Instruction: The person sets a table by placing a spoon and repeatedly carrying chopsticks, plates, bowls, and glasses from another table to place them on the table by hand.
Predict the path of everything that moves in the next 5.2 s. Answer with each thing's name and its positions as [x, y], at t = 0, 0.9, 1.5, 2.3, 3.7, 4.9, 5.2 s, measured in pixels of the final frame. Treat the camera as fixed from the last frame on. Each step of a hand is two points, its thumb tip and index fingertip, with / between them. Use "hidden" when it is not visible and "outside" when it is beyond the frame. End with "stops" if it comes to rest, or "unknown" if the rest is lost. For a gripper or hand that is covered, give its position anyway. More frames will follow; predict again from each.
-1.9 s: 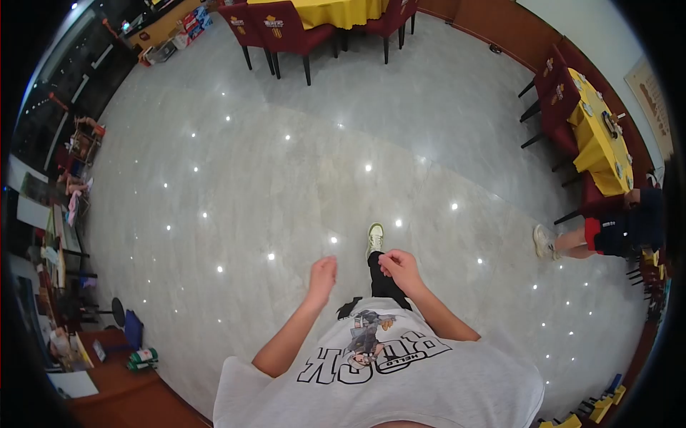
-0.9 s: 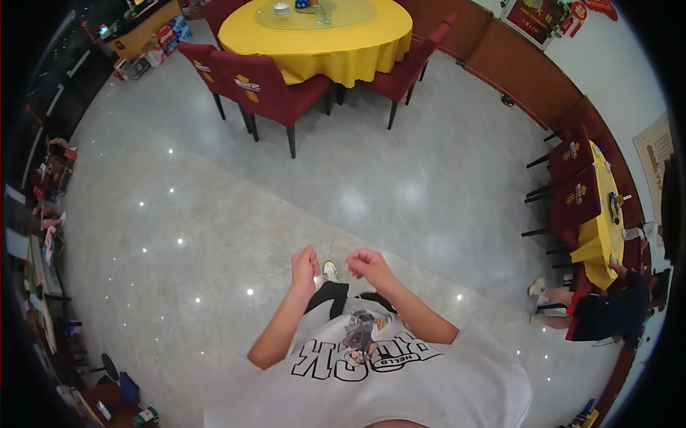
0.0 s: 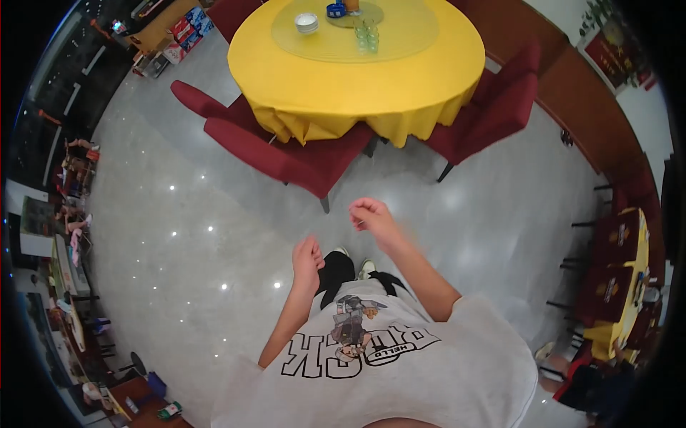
stack of small white bowls: [307, 22] [307, 22] [307, 22] [319, 37] [294, 379] outside outside
left hand: [312, 238]/[312, 252] [314, 92]/[315, 92] [306, 32]/[297, 40] [316, 46]/[313, 49] [326, 370]/[307, 381] outside outside
right hand: [354, 209]/[351, 211] [343, 78]/[342, 79] [322, 23]/[328, 23] [324, 41]/[325, 40] [289, 354]/[266, 370] outside outside

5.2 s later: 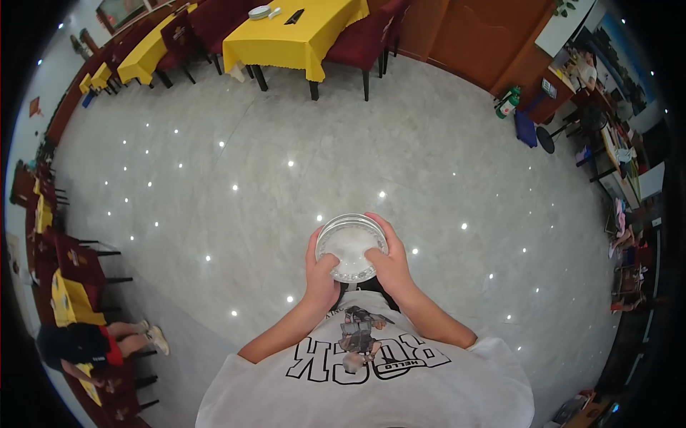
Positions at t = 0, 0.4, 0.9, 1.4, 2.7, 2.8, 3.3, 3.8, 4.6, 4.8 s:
stack of small white bowls: [350, 248] [346, 122] [326, 55] [309, 25] [316, 11] [315, 10] [314, 5] [314, 5] hidden hidden
left hand: [335, 261]/[329, 228] [337, 128]/[329, 117] [320, 56]/[315, 57] [304, 24]/[302, 27] [312, 9]/[309, 14] [312, 7]/[308, 13] [286, 20]/[286, 22] [325, 111]/[324, 113] [262, 232]/[260, 235] [294, 267]/[292, 269]
right hand: [370, 253]/[367, 217] [362, 124]/[357, 106] [336, 54]/[332, 48] [315, 23]/[313, 23] [319, 9]/[318, 10] [320, 8]/[322, 9] outside [270, 61]/[269, 62] [224, 240]/[231, 242] [250, 285]/[256, 283]

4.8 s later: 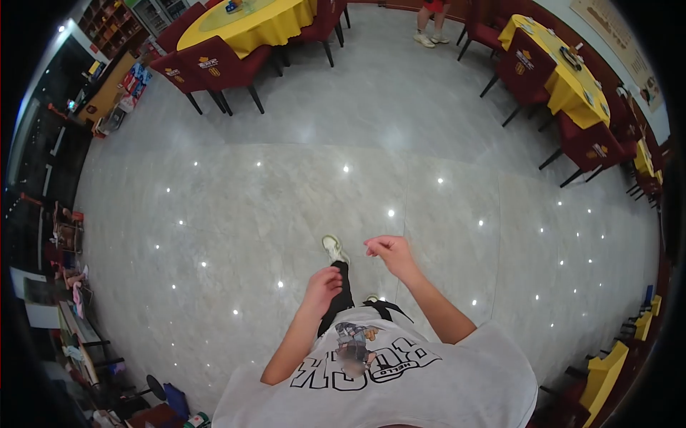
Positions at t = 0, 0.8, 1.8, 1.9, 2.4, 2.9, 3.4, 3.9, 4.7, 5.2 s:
pair of clear drinking glasses: hidden hidden [251, 8] [251, 8] [251, 8] [251, 8] [251, 8] [253, 9] [256, 12] [267, 10]
left hand: [333, 273]/[336, 270] [322, 85]/[325, 84] [279, 14]/[281, 14] [278, 14]/[279, 15] [271, 2]/[270, 2] [261, 1]/[263, 3] [244, 10]/[245, 8] [247, 14]/[248, 12] [249, 14]/[250, 14] [254, 14]/[254, 14]
right hand: [371, 244]/[366, 247] [344, 89]/[337, 93] [267, 11]/[270, 15] [270, 4]/[269, 9] outside outside [253, 4]/[252, 3] [254, 8]/[254, 8] [257, 10]/[257, 11] [266, 9]/[267, 9]

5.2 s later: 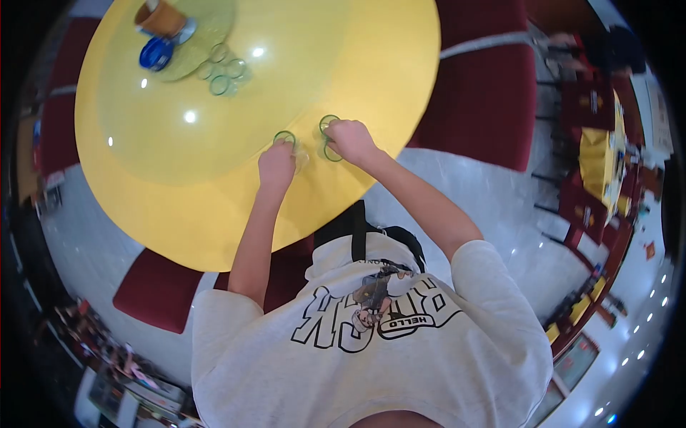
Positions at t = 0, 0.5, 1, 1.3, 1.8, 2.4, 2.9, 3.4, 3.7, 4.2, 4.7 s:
pair of clear drinking glasses: [288, 150] [445, 258] [485, 357] [489, 362] [485, 385] [489, 392] [483, 404] [481, 408] [478, 408] [471, 406] [466, 403]
pair of clear drinking glasses: [331, 138] [462, 275] [472, 364] [478, 369] [474, 388] [480, 394] [477, 406] [476, 409] [473, 410] [466, 407] [462, 403]
left hand: [289, 154]/[288, 151] [438, 257]/[440, 251] [480, 353]/[481, 351] [484, 358]/[485, 357] [481, 381]/[481, 380] [486, 387]/[487, 387] [481, 399]/[480, 399] [480, 403]/[480, 403] [476, 404]/[476, 404] [470, 403]/[469, 402] [465, 398]/[465, 398]
right hand: [333, 143]/[334, 137] [454, 276]/[458, 270] [472, 361]/[474, 359] [478, 366]/[478, 365] [476, 384]/[475, 384] [482, 392]/[482, 391] [478, 403]/[477, 403] [477, 407]/[476, 407] [474, 408]/[473, 408] [467, 405]/[466, 404] [460, 401]/[460, 401]

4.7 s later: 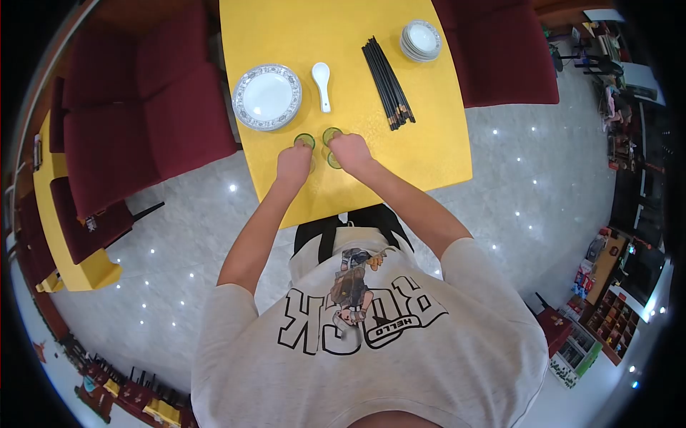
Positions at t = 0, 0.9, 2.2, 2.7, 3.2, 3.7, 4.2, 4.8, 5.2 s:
pair of clear drinking glasses: [304, 151] [298, 155] [435, 268] hidden hidden hidden hidden hidden hidden
pair of clear drinking glasses: [334, 149] [322, 151] [443, 259] hidden hidden hidden hidden hidden hidden
left hand: [304, 157]/[303, 154] [304, 158]/[302, 153] [469, 273]/[462, 271] [489, 316]/[491, 315] [521, 325]/[524, 323] [515, 344]/[519, 343] [515, 350]/[518, 348] [516, 362]/[518, 359] [520, 363]/[520, 362]
right hand: [339, 150]/[340, 148] [326, 155]/[324, 150] [487, 291]/[487, 293] [483, 335]/[480, 340] [507, 342]/[504, 345] [505, 355]/[502, 357] [515, 358]/[513, 361] [519, 366]/[514, 367] [517, 375]/[513, 375]

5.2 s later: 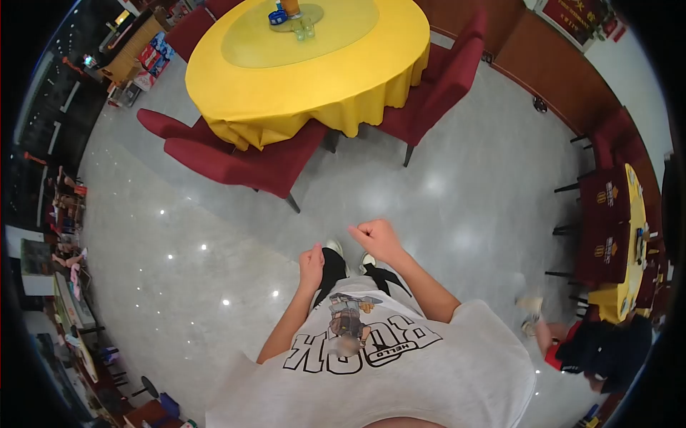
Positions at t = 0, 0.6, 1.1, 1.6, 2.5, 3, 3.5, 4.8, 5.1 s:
pair of clear drinking glasses: [299, 31] [299, 31] [299, 31] [299, 31] [303, 49] [309, 61] [272, 105] outside outside
pair of clear drinking glasses: [309, 29] [309, 29] [309, 29] [309, 29] [315, 43] [329, 54] [285, 59] [228, 426] outside
left hand: [317, 243]/[318, 264] [307, 104]/[303, 117] [297, 58]/[294, 58] [300, 36]/[299, 31] [302, 52]/[302, 50] [309, 65]/[309, 65] [275, 106]/[276, 105] outside outside
right hand: [351, 229]/[368, 241] [331, 107]/[342, 114] [320, 45]/[323, 44] [312, 30]/[310, 25] [318, 44]/[316, 44] [333, 56]/[333, 56] [285, 64]/[282, 66] [233, 425]/[236, 426] outside

